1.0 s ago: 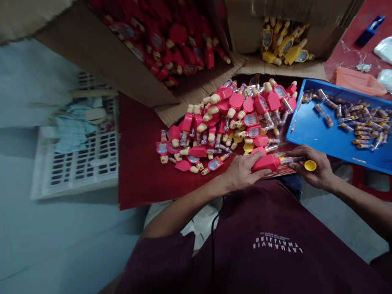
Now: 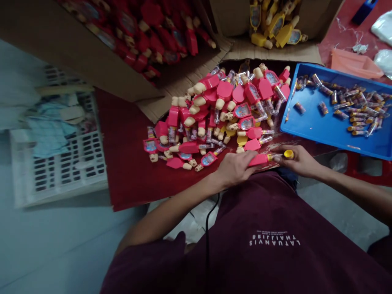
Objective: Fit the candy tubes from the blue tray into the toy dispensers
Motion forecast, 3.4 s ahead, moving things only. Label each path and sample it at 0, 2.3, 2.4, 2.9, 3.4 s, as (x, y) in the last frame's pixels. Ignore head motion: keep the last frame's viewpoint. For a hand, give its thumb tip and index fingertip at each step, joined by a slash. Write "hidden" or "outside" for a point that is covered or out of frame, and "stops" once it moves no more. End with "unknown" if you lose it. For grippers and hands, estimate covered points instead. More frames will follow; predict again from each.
red toy dispenser: hidden hidden (181, 34) (219, 105) (245, 134)
yellow-capped candy tube: (288, 154) (273, 85) (261, 80) (247, 109) (268, 139)
right hand: (191, 160)/(190, 159) (194, 113)/(193, 115) (181, 111)/(181, 110) (168, 143)/(165, 131) (182, 155)/(178, 145)

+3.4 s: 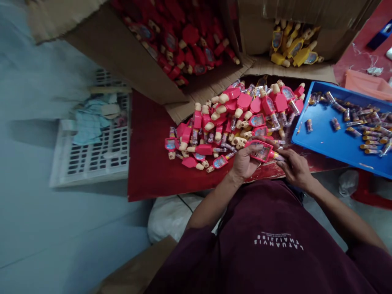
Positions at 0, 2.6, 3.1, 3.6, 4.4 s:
red toy dispenser: (258, 151) (184, 136) hidden hidden (186, 120)
yellow-capped candy tube: hidden hidden (277, 107) (295, 107) (288, 133)
yellow-capped candy tube: hidden hidden hidden (306, 105) (310, 132)
left hand: (181, 149)/(181, 141) (111, 113)/(100, 122) (117, 67)/(112, 55) (124, 59)/(124, 57) unknown
right hand: (194, 164)/(191, 155) (224, 129)/(229, 122) (215, 130)/(218, 125) (230, 122)/(230, 127) (199, 148)/(198, 138)

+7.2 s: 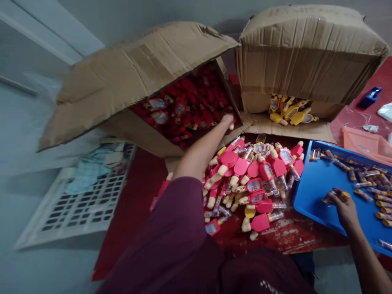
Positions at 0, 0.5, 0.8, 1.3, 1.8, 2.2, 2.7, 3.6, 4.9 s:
red toy dispenser: (230, 120) (258, 229) (290, 290) outside outside outside outside outside outside
yellow-capped candy tube: (331, 198) (321, 246) outside outside outside outside outside outside outside
yellow-capped candy tube: (342, 194) (354, 259) outside outside outside outside outside outside outside
left hand: (157, 113)/(154, 114) (161, 215)/(159, 196) (182, 274)/(177, 234) (187, 284)/(189, 258) (185, 276)/(189, 262) (184, 279)/(189, 262) outside/(190, 270) (189, 291)/(188, 268) outside
right hand: (245, 194)/(247, 192) (206, 221)/(210, 205) (200, 271)/(200, 249) outside/(208, 272) (204, 276)/(215, 283) (199, 269)/(210, 278) outside/(204, 284) (203, 286)/(206, 286) outside

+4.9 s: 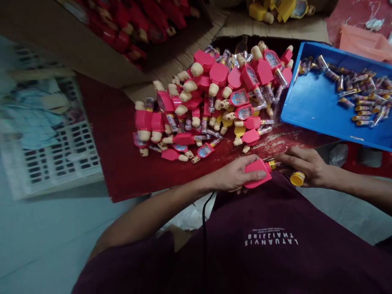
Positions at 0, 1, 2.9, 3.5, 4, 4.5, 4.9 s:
red toy dispenser: (256, 173) (257, 156) hidden hidden (168, 112) stops
red toy dispenser: hidden hidden hidden hidden (279, 89) (295, 128) (281, 122)
yellow-capped candy tube: (279, 164) (275, 154) hidden hidden hidden hidden hidden
yellow-capped candy tube: (298, 177) (288, 146) (296, 97) (340, 147) (347, 110) (331, 143) (300, 143)
left hand: (186, 175)/(180, 171) (178, 165)/(174, 151) (61, 37)/(43, 23) unknown
right hand: (200, 174)/(189, 160) (188, 159)/(189, 160) (228, 115)/(231, 115) (223, 114)/(224, 118) (220, 107)/(211, 113) (199, 140)/(206, 134) (185, 148)/(187, 129)

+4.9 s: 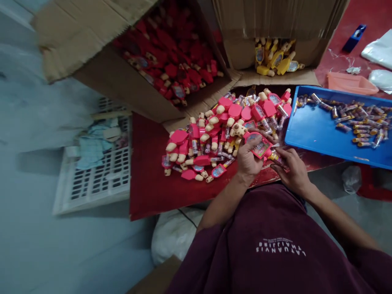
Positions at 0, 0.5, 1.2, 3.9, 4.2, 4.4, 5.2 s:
red toy dispenser: (256, 145) (243, 151) (242, 154) hidden (184, 122) stops
red toy dispenser: hidden hidden hidden hidden (196, 78) (209, 104) (260, 164)
yellow-capped candy tube: (278, 159) (258, 158) (252, 164) hidden hidden hidden hidden
yellow-capped candy tube: hidden hidden hidden hidden (272, 93) (267, 97) (273, 164)
yellow-capped candy tube: hidden hidden hidden hidden (283, 91) (276, 97) (285, 165)
left hand: (178, 137)/(178, 135) (163, 139)/(166, 138) (168, 146)/(165, 143) (122, 76)/(112, 69) (112, 80)/(103, 72) (119, 96)/(118, 97) (189, 176)/(184, 163)
right hand: (190, 166)/(191, 151) (179, 166)/(179, 155) (177, 170)/(176, 162) unknown

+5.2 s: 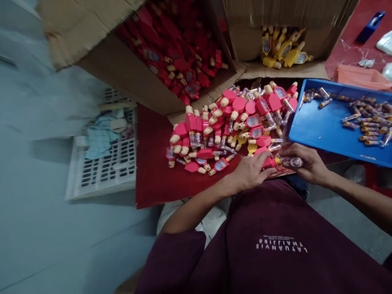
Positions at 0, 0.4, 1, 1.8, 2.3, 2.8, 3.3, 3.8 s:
red toy dispenser: (266, 162) (262, 164) (255, 156) (195, 98) (197, 112) stops
red toy dispenser: hidden hidden hidden hidden hidden (202, 82) (246, 132) (255, 154)
yellow-capped candy tube: (283, 161) (276, 165) (264, 155) hidden hidden hidden hidden hidden
yellow-capped candy tube: (296, 163) (287, 172) (275, 164) (250, 113) (250, 105) (259, 93) (262, 128) (272, 150)
left hand: (192, 171)/(188, 158) (186, 174)/(185, 165) (179, 170)/(177, 159) (122, 109)/(116, 111) (110, 88)/(115, 86) (119, 81)/(125, 85) (177, 156)/(172, 150) (184, 168)/(177, 159)
right hand: (200, 167)/(196, 160) (196, 170)/(193, 165) (193, 166)/(187, 159) (190, 141)/(192, 140) (199, 130)/(200, 132) (191, 116)/(199, 114) (185, 151)/(184, 142) (190, 164)/(189, 158)

